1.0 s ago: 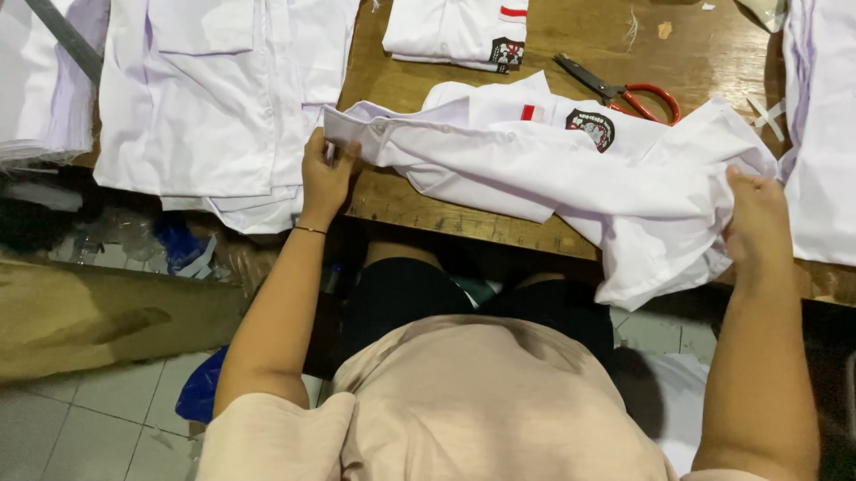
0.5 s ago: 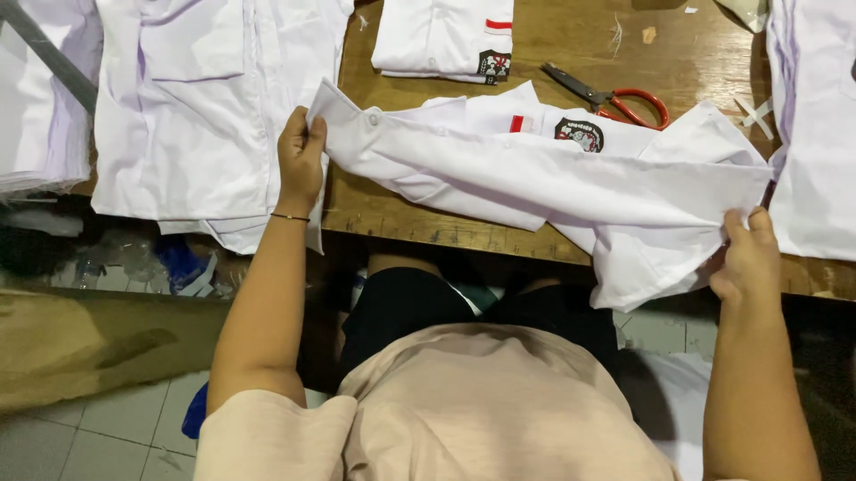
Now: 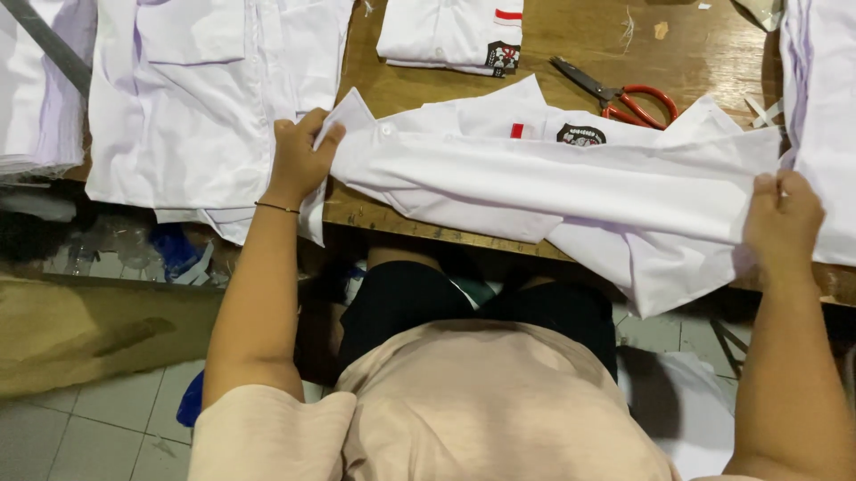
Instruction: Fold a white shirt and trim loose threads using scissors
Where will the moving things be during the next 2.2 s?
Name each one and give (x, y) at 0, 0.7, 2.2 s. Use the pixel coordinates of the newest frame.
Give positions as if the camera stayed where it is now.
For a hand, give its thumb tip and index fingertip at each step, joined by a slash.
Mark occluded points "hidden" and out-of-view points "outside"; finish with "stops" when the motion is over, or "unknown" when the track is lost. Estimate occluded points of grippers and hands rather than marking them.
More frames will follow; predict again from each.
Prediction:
left hand: (339, 126)/(328, 141) (411, 161)/(416, 138) (567, 154)/(562, 160)
right hand: (766, 178)/(764, 193) (661, 153)/(662, 151) (621, 112)/(631, 91)

